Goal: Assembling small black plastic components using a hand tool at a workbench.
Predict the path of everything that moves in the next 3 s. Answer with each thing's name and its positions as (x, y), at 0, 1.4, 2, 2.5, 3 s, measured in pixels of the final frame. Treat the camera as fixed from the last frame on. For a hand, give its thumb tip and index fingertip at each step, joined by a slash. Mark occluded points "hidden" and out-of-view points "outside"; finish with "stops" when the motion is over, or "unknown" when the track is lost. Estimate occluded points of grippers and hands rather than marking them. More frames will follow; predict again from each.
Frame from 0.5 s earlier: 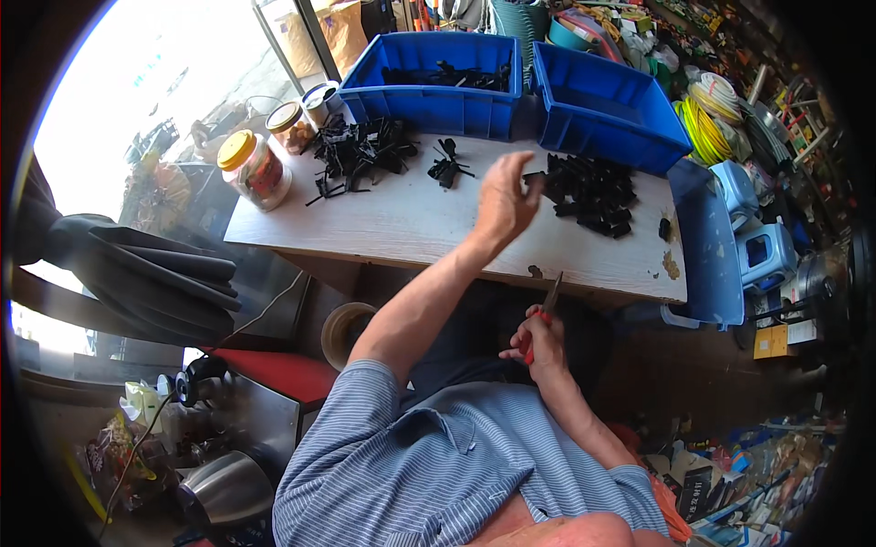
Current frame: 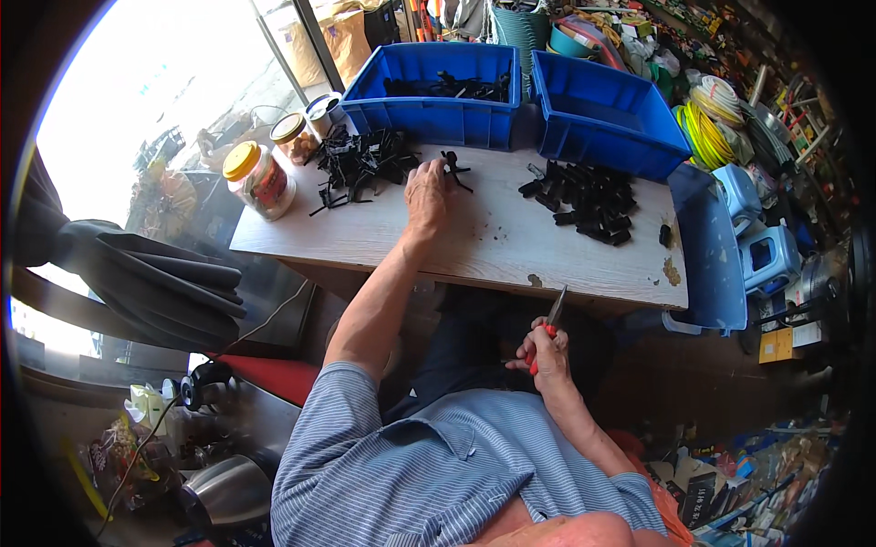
left hand: (447, 180)/(442, 161) (522, 298)/(530, 289) (527, 303)/(529, 297) (528, 310)/(530, 320) (524, 310)/(528, 316)

